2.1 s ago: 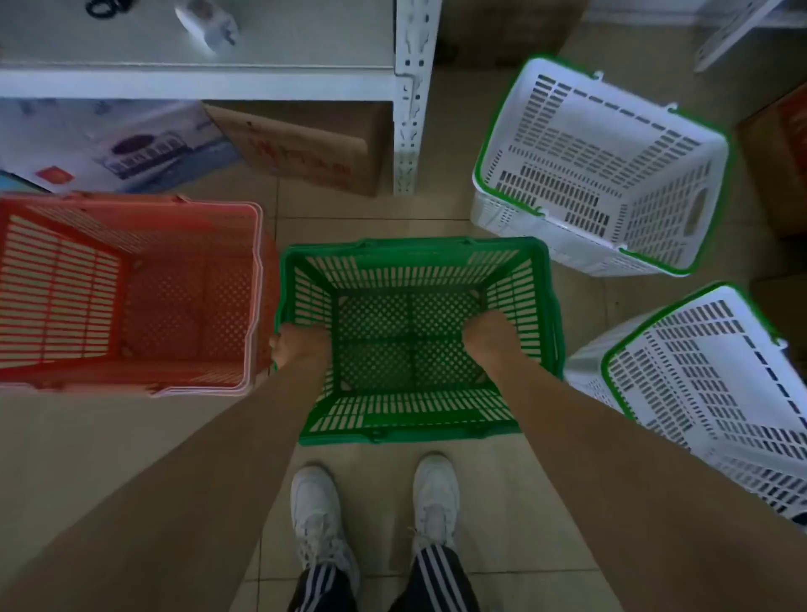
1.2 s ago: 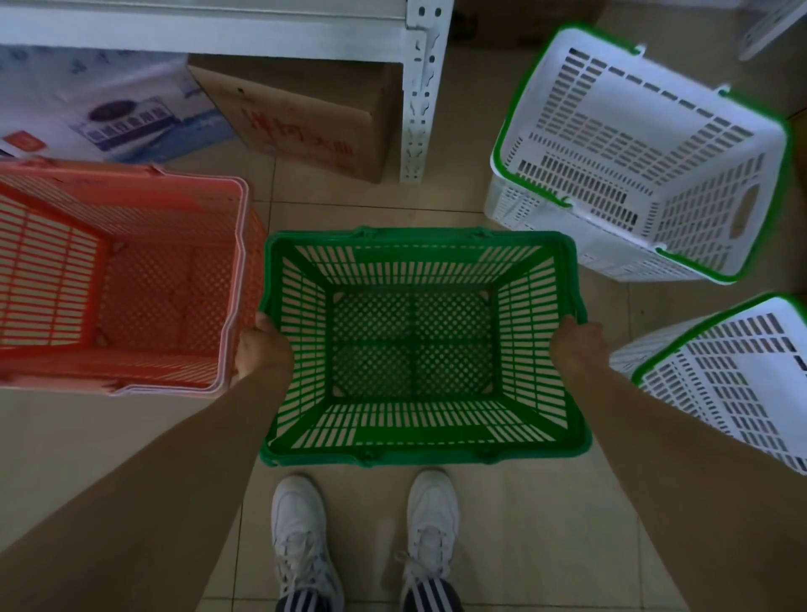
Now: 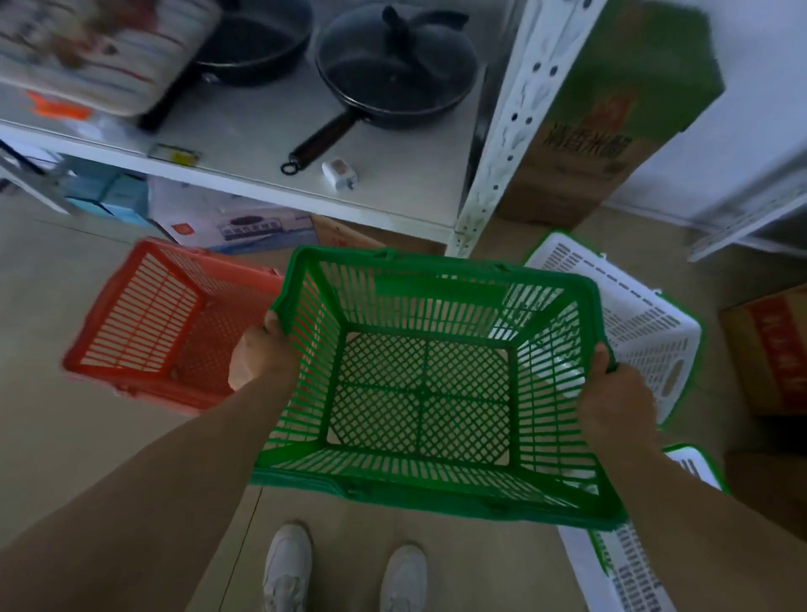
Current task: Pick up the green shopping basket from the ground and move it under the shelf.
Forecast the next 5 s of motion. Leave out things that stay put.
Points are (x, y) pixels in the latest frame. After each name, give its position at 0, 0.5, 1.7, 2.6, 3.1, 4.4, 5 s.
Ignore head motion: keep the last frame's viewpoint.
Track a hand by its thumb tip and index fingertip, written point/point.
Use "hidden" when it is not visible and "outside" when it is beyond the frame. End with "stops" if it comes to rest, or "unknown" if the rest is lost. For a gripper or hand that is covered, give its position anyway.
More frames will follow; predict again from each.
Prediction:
green shopping basket: (429, 385) (323, 334) (142, 276) (136, 290) (148, 310) (211, 333) (257, 343)
red shopping basket: (189, 331) (189, 331) (189, 331) (189, 331) (189, 331) (237, 355) (282, 366)
left hand: (266, 308)/(262, 339) (109, 286)/(116, 324) outside outside outside/(5, 253) (90, 270)/(99, 302) (131, 289)/(142, 319)
right hand: (608, 344)/(597, 388) (499, 249)/(502, 296) (282, 243)/(298, 278) (264, 279)/(274, 312) (276, 298)/(284, 331) (309, 335)/(320, 360) (356, 329)/(363, 355)

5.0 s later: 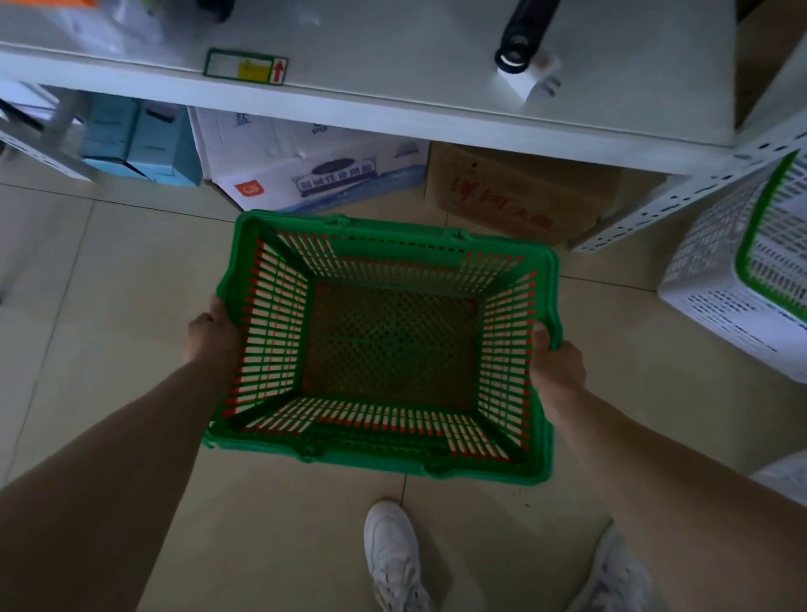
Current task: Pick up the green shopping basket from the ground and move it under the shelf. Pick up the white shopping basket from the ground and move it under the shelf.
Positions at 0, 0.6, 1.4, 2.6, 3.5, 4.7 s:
green shopping basket: (388, 346) (493, 353) (557, 341) stops
red shopping basket: (388, 351) (465, 356) (481, 354) stops
white basket with green handles: (784, 477) (784, 477) (784, 477) (784, 477) outside outside
left hand: (214, 294)/(232, 327) (334, 309)/(336, 336) (473, 273)/(444, 270) outside outside outside
right hand: (543, 321)/(544, 353) (665, 325)/(660, 361) (750, 338)/(751, 349) outside outside outside

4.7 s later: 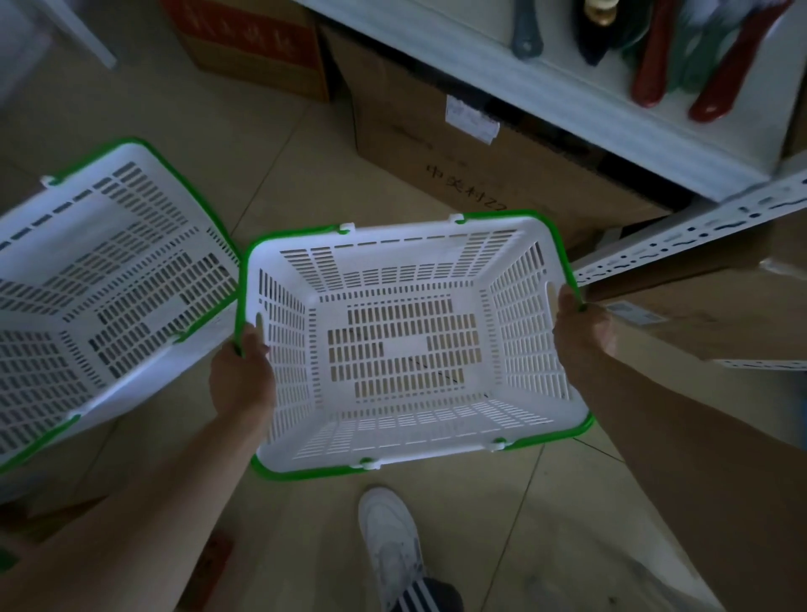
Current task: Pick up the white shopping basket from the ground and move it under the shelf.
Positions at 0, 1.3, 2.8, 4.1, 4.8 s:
white basket with green handles: (406, 344) (204, 395) outside outside outside
left hand: (246, 320)/(272, 348) outside outside outside outside
right hand: (569, 275)/(563, 319) (331, 261)/(430, 288) outside outside/(47, 587) outside/(12, 575)

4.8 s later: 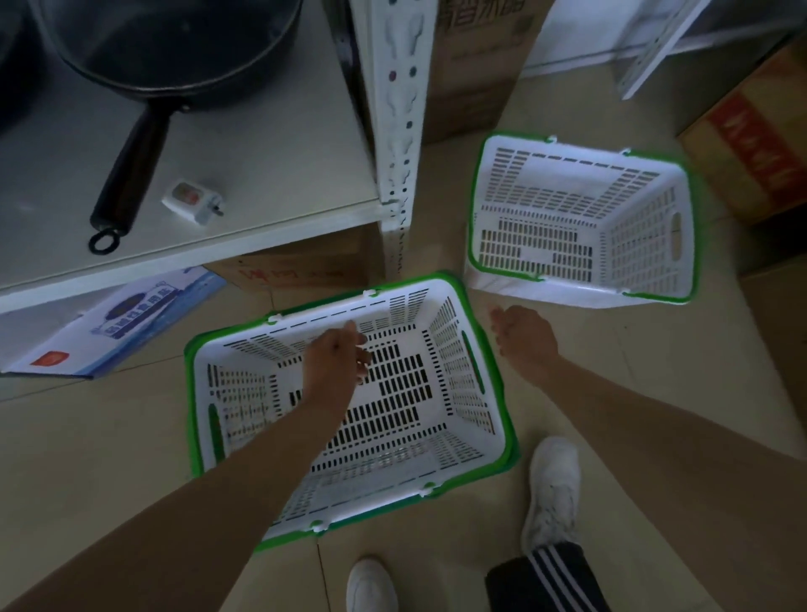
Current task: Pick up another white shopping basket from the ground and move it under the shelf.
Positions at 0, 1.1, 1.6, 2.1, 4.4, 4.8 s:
white basket with green handles: (580, 225) (594, 211) (569, 224) (587, 232) (384, 377) (268, 439)
left hand: (348, 324)/(368, 343) (489, 190)/(460, 207) unknown
right hand: (493, 303)/(497, 332) (683, 211)/(676, 243) (685, 216)/(671, 247) (698, 224)/(681, 249) (630, 203)/(623, 258) (515, 268)/(505, 314)

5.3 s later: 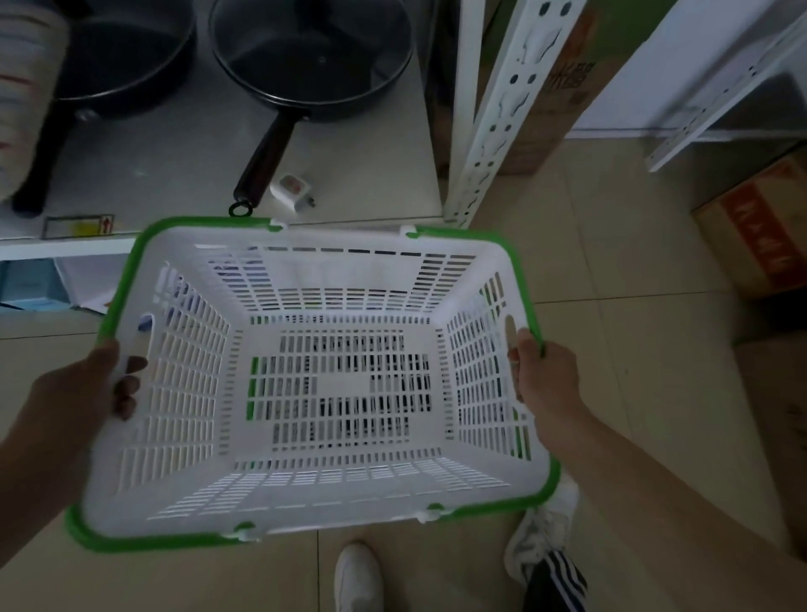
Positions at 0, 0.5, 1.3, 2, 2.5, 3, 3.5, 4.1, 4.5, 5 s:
green shopping basket: (542, 341) (542, 341) (542, 341) (542, 341) (535, 377) (528, 417) (521, 461) (635, 385) (631, 318) (586, 288)
white basket with green handles: (325, 381) (350, 384) (378, 387) (382, 387) (385, 385) (410, 385) (499, 372) (609, 307) (614, 247) (575, 217)
right hand: (523, 327)/(508, 356) (532, 348)/(518, 374) (514, 340)/(509, 368) (502, 358)/(514, 379) (494, 359)/(499, 396) (512, 352)/(528, 379) (601, 352)/(625, 378) (715, 290)/(733, 318) (714, 233)/(737, 256) (672, 187)/(687, 209)

